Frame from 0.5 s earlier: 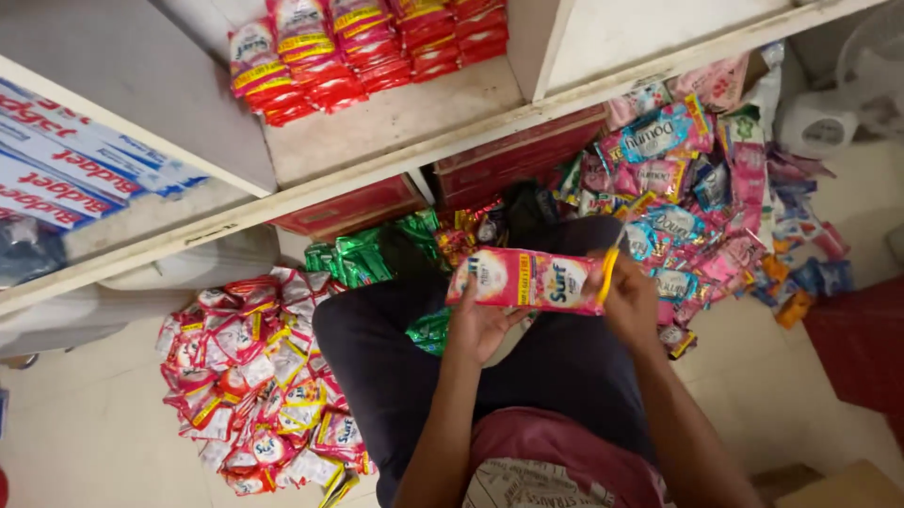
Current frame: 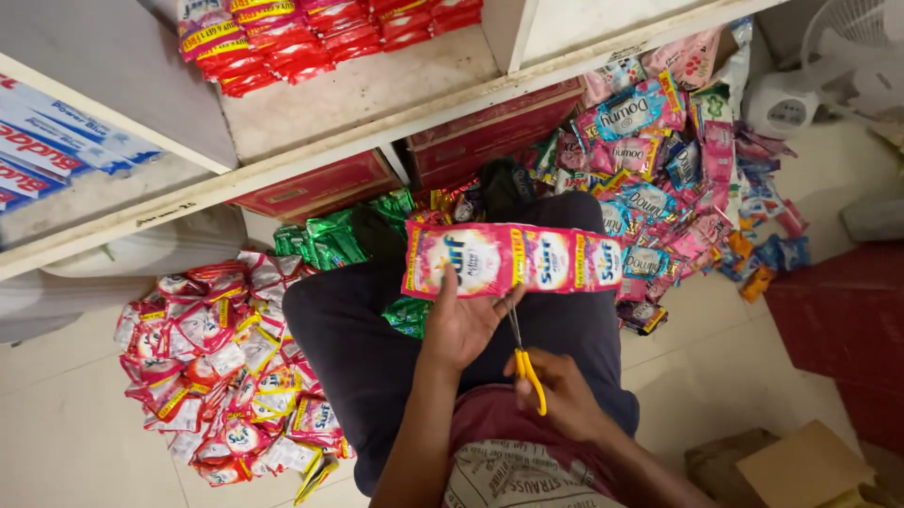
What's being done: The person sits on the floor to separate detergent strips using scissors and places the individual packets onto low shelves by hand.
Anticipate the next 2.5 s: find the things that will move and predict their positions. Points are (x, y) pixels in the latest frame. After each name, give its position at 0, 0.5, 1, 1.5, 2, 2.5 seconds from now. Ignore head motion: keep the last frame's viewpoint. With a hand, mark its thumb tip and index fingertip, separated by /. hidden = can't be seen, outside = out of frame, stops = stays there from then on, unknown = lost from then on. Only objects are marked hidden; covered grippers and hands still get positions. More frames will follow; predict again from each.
yellow-handled scissors: (521, 356) (512, 343) (507, 335) (509, 331) stops
left hand: (447, 265)/(491, 246) (437, 267)/(481, 244) (461, 273)/(480, 249) stops
right hand: (516, 382)/(511, 375) (508, 364)/(498, 365) (501, 356)/(492, 355) (503, 351)/(493, 352) (509, 347)/(498, 351) (504, 350)/(500, 356)

